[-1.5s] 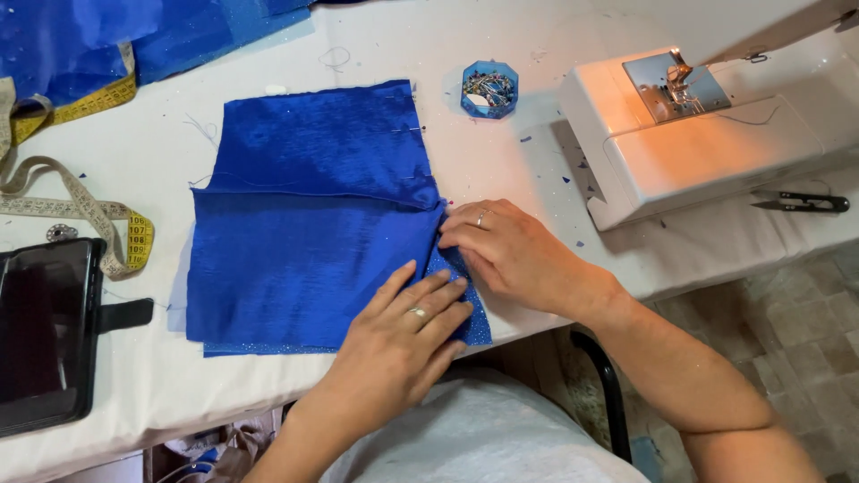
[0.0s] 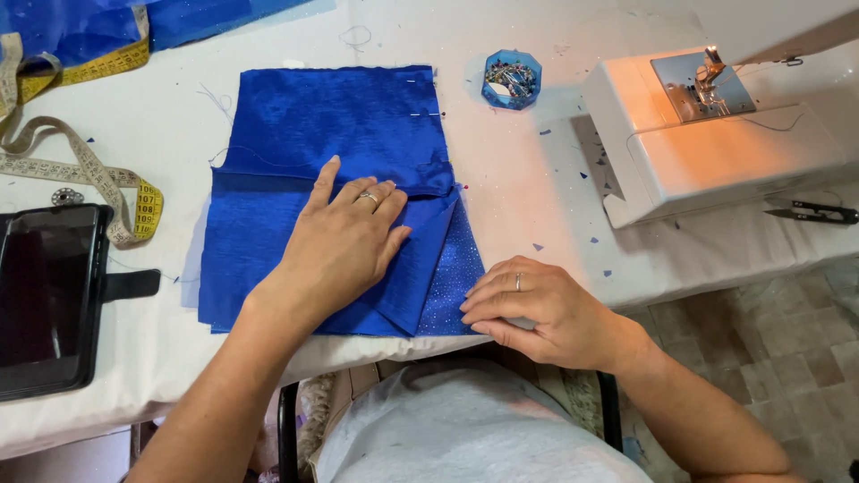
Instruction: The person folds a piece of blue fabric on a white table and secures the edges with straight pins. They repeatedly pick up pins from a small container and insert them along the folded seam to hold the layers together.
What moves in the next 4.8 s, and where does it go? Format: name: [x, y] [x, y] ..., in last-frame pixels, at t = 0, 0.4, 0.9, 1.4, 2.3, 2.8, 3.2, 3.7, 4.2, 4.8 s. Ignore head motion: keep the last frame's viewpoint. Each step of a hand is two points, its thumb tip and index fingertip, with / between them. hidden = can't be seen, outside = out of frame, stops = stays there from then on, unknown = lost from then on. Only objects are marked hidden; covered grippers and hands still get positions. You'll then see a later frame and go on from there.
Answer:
left hand: [410, 230]/[402, 196] [424, 235]/[418, 186] [457, 268]/[418, 194] [460, 264]/[441, 191] [466, 265]/[442, 192] [489, 349]/[469, 289] [478, 337]/[465, 318] [484, 337]/[463, 323] [466, 319]/[465, 311] [472, 310]/[466, 310]
right hand: [475, 329]/[465, 322] [489, 335]/[484, 326] [506, 317]/[502, 310] [482, 362]/[497, 322] [495, 338]/[505, 328] [505, 313]/[505, 305] [512, 319]/[511, 311] [502, 325]/[499, 310] [502, 325]/[500, 311] [488, 340]/[498, 326]

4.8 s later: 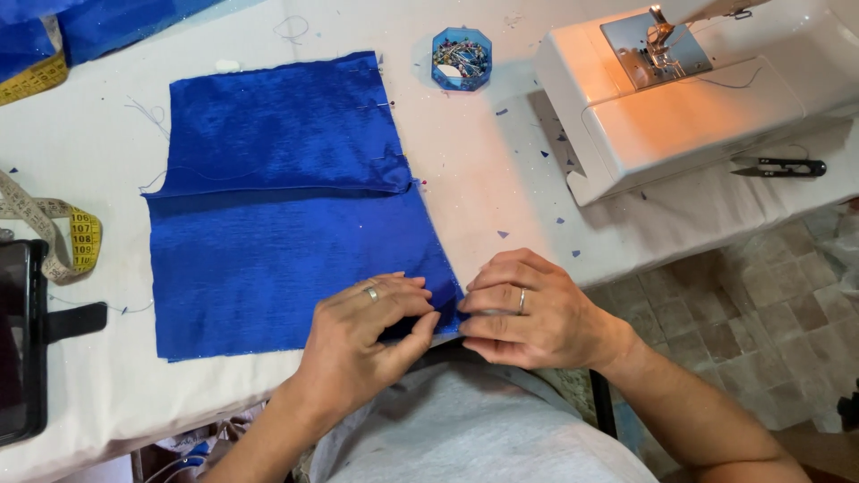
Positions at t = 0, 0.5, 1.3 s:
left hand: [436, 312]/[430, 313] [450, 325]/[444, 319] [461, 331]/[459, 327]

